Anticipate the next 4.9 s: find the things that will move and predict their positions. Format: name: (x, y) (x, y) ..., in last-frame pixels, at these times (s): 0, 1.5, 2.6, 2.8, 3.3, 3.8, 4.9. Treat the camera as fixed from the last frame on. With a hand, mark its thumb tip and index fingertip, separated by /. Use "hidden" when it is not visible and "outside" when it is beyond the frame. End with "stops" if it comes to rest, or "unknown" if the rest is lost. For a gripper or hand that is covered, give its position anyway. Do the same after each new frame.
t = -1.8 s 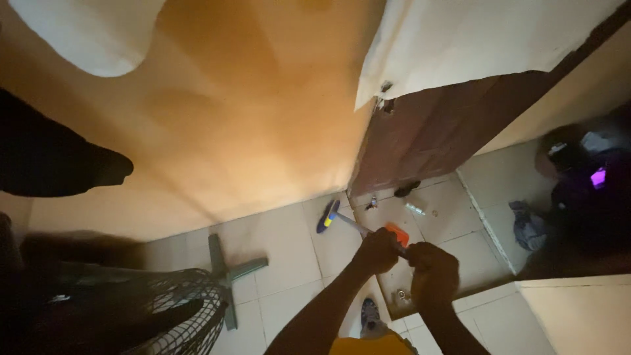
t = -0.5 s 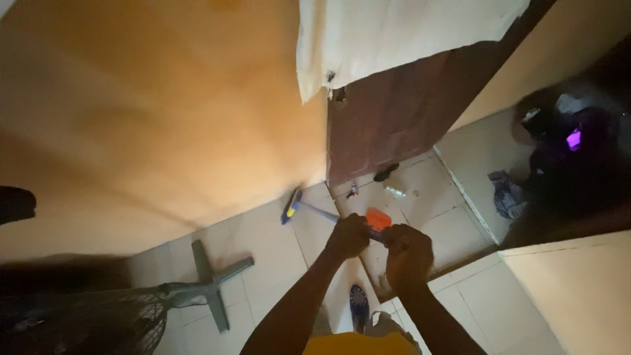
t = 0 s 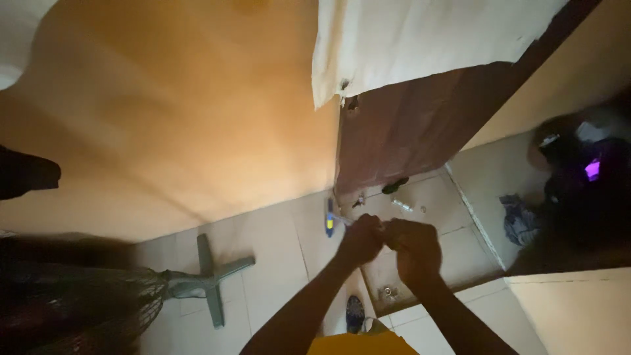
blue broom with long handle: (339, 219) (330, 257) (316, 241) (313, 238) (324, 259) (262, 292) (180, 348)
left hand: (382, 233)/(380, 233) (367, 242)/(363, 241) (364, 224)/(354, 218) (356, 224)/(350, 219) (360, 248)/(360, 245) (316, 275)/(314, 269) (252, 323)/(248, 320)
right hand: (389, 234)/(385, 233) (393, 225)/(389, 241) (381, 218)/(374, 215) (377, 203)/(378, 216) (385, 240)/(378, 257) (325, 284)/(329, 296) (258, 341)/outside

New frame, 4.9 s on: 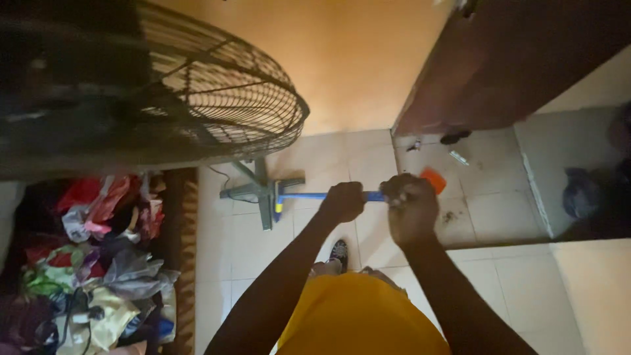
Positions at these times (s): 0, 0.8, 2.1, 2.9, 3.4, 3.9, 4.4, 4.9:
blue broom with long handle: (312, 196) (347, 245) (145, 275) (119, 273) hidden hidden hidden hidden
left hand: (366, 198)/(359, 197) (396, 248)/(393, 244) (221, 252)/(218, 250) (197, 263)/(201, 253) (216, 250)/(219, 246) (228, 218)/(231, 218) (201, 250)/(212, 243) (208, 254)/(213, 248)
right hand: (412, 185)/(413, 199) (435, 266)/(441, 279) (198, 261)/(199, 273) (162, 280)/(153, 293) (142, 269)/(142, 282) (125, 253)/(131, 270) (146, 256)/(146, 269) (143, 257)/(143, 279)

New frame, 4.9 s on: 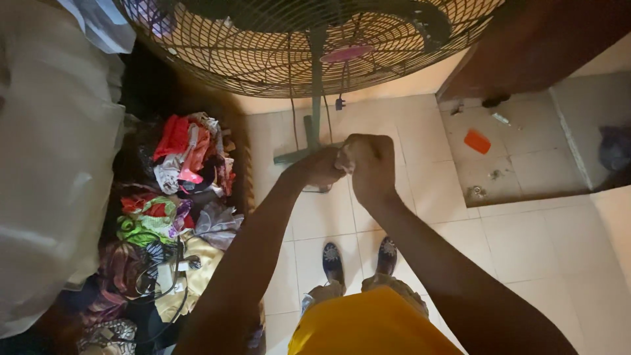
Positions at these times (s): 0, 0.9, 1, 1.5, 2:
blue broom with long handle: hidden (283, 152) (276, 138) (273, 169) (300, 208)
left hand: (345, 173)/(343, 171) (334, 161)/(343, 158) (329, 154)/(333, 149) (321, 188)/(324, 178) (334, 229)/(340, 226)
right hand: (350, 144)/(348, 165) (358, 155)/(365, 174) (356, 158)/(363, 173) (342, 196)/(348, 204) (343, 236)/(340, 250)

